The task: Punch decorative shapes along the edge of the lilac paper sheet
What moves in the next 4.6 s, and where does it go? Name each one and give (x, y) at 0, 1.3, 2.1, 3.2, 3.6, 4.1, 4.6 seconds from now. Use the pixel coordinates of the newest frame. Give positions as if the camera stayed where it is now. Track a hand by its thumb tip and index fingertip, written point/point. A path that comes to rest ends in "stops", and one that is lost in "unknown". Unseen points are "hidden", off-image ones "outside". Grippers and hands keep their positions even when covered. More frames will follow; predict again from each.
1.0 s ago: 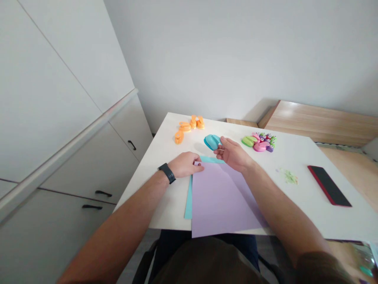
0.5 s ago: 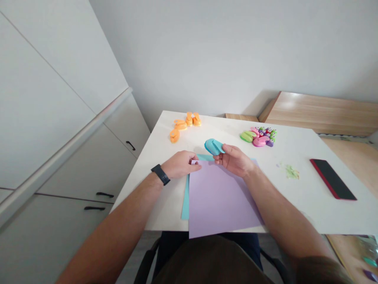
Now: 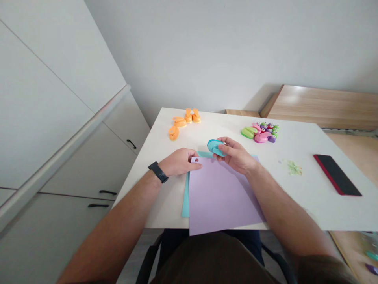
turquoise craft punch: (216, 147) (216, 145) (209, 152) (208, 155) stops
left hand: (203, 166)/(198, 164) (205, 164)/(200, 162) (205, 161)/(200, 159) (202, 161)/(199, 153) stops
right hand: (219, 146)/(217, 142) (224, 137)/(215, 139) (208, 153)/(205, 146) (207, 154)/(206, 151) stops

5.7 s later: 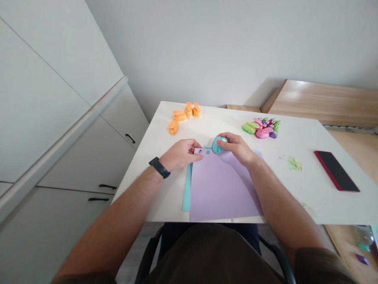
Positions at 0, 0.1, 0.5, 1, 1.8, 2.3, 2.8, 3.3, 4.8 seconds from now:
turquoise craft punch: (219, 145) (221, 144) (232, 136) (248, 136) (264, 144) (251, 142) (244, 138) (237, 135) (238, 135)
lilac paper sheet: (225, 185) (225, 185) (226, 185) (229, 185) (233, 194) (232, 199) stops
left hand: (204, 158)/(202, 151) (204, 158)/(202, 151) (204, 159)/(202, 153) (203, 159)/(202, 153) (204, 165)/(202, 159) (202, 170)/(204, 159) (202, 171)/(207, 158) (202, 171)/(207, 158) (201, 169)/(204, 153)
right hand: (217, 142)/(216, 140) (219, 140)/(217, 139) (238, 127)/(233, 135) (254, 124)/(240, 137) (270, 130)/(256, 141) (258, 132)/(252, 140) unknown

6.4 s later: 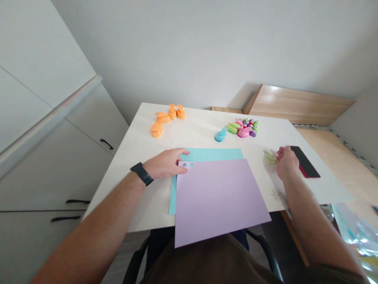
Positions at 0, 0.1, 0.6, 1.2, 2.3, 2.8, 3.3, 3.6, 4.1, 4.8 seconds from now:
pile of small paper cutouts: (270, 157) (270, 157) (267, 154) stops
right hand: (287, 146)/(280, 149) (287, 145)/(279, 147) (295, 145)/(285, 147) (289, 141)/(279, 144) (289, 134)/(270, 140) (278, 132)/(263, 138) (290, 132)/(276, 136) (284, 133)/(270, 138) (278, 130)/(264, 137) (276, 129)/(261, 138)

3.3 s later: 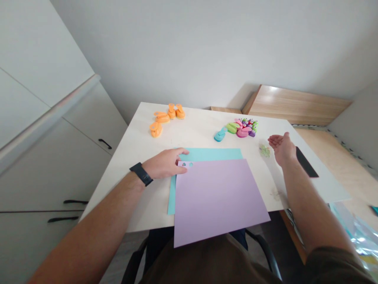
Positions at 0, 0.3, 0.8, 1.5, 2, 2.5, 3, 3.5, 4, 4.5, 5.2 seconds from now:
right hand: (288, 132)/(275, 136) (283, 133)/(269, 138) (277, 130)/(263, 137) (275, 129)/(260, 138) (278, 131)/(264, 139) (289, 139)/(275, 142) unknown

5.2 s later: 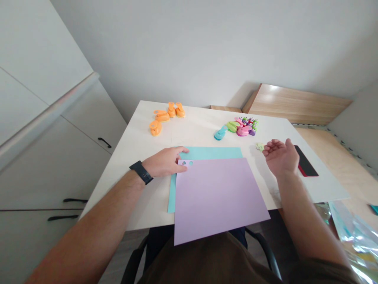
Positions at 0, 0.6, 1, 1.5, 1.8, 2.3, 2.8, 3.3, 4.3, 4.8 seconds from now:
turquoise craft punch: (220, 133) (220, 133) (220, 133) (220, 134) (224, 133) (226, 130) (230, 133) stops
orange craft punch: (156, 128) (156, 128) (156, 128) (156, 128) (156, 128) (156, 128) (156, 128) (154, 130) (204, 142) (206, 142)
lilac paper sheet: (217, 196) (217, 196) (217, 196) (217, 196) (217, 196) (216, 196) (212, 198) (210, 200) (213, 188) (213, 188)
left hand: (187, 168)/(189, 153) (187, 168)/(189, 152) (187, 168)/(189, 153) (187, 168)/(189, 154) (186, 169)/(189, 154) (186, 170)/(188, 154) (185, 170)/(188, 155) (184, 171)/(187, 156) (189, 162)/(189, 159) (192, 159)/(190, 160)
right hand: (289, 139)/(275, 143) (290, 135)/(271, 140) (271, 133)/(258, 139) (224, 134)/(222, 126) (227, 132)/(229, 129) (217, 130)/(223, 122) (159, 123)/(168, 123) (153, 127)/(159, 133) (208, 144)/(208, 133) (211, 142)/(209, 134)

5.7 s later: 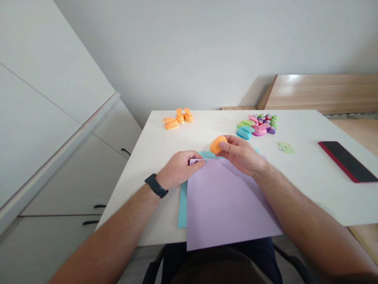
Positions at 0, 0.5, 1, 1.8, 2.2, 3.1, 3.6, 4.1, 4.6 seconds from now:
orange craft punch: (218, 145) (214, 149) (215, 152) (214, 160) (214, 160) (214, 160) (214, 159) (214, 159) (217, 153)
right hand: (221, 143)/(218, 142) (219, 150)/(211, 140) (218, 148)/(210, 142) (212, 162)/(207, 151) (212, 163)/(211, 160) (211, 159)/(210, 159) (211, 158)/(211, 158) (211, 157)/(211, 157) (215, 149)/(212, 149)

